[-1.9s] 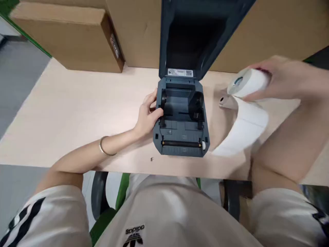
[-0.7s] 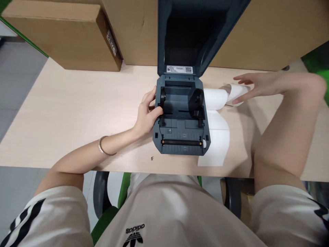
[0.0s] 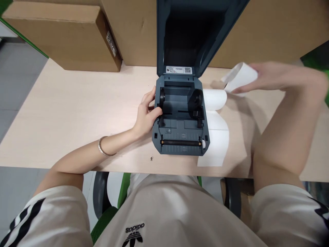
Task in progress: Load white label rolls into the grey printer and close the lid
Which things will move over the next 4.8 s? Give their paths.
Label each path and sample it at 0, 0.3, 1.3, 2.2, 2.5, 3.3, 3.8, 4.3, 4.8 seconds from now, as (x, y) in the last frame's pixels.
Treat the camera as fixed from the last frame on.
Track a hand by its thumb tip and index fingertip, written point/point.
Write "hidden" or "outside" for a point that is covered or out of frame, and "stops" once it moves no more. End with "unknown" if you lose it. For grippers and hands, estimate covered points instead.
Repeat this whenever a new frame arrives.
small white paper roll: (239, 80) (223, 76) (169, 111) (175, 113) (175, 114) (177, 111) (176, 109) (176, 112) (177, 112)
right hand: (231, 85)/(232, 78) (218, 82)/(228, 58) (193, 125)/(176, 109) (180, 157)/(180, 157) (209, 220)/(185, 167) (205, 68)/(214, 53) (176, 135)/(174, 124) (192, 147)/(178, 140) (194, 157)/(166, 152)

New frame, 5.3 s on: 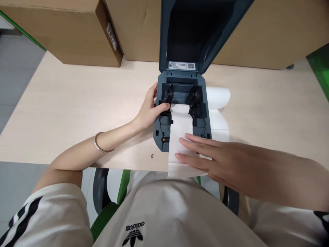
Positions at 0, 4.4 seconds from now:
left hand: (166, 107)/(163, 82) (161, 95)/(161, 74)
right hand: (199, 167)/(175, 162) (211, 154)/(219, 151)

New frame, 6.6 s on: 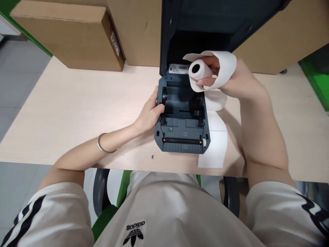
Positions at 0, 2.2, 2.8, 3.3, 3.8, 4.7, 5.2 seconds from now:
large white label roll: (215, 101) (251, 92) (181, 102) stops
small white paper roll: (200, 71) hidden (230, 91) stops
grey printer lid: (211, 29) (211, 29) (211, 29) (211, 29) (211, 29) (197, 37) (205, 92)
left hand: (162, 110)/(167, 83) (164, 108)/(167, 84) (162, 109)/(165, 85) (162, 109)/(167, 85) (162, 110)/(167, 85) (153, 90)/(170, 82) unknown
right hand: (193, 83)/(187, 64) (233, 113)/(235, 85) (178, 110)/(174, 91) (183, 158)/(176, 131) (182, 155)/(173, 129) (227, 56)/(224, 13) (230, 57)/(191, 58)

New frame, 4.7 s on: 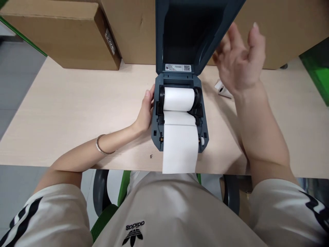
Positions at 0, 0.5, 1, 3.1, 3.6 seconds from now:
grey printer lid: (192, 32) (202, 90) (184, 106) hidden (193, 33)
right hand: (224, 51)/(221, 6) (226, 52)/(187, 54) (191, 115)/(172, 85) unknown

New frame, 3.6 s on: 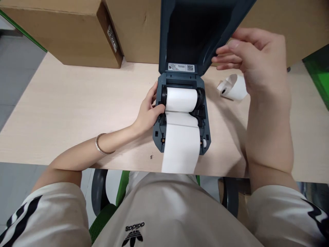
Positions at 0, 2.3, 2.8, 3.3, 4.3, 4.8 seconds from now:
small white paper roll: (231, 89) (235, 88) (230, 92) (220, 96) (184, 109) (179, 110)
right hand: (219, 51)/(223, 43) (227, 97)/(228, 82) (228, 97)/(224, 91) unknown

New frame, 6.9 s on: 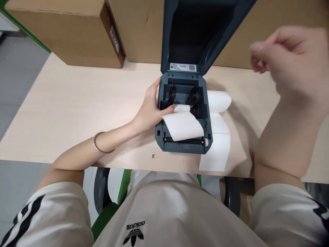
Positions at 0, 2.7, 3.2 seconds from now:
grey printer lid: (199, 33) (188, 107) (191, 106)
left hand: (171, 110)/(163, 78) (166, 167)/(190, 115) (161, 104)/(165, 73)
right hand: (237, 56)/(244, 68) (192, 120)/(179, 74) (221, 130)/(196, 73)

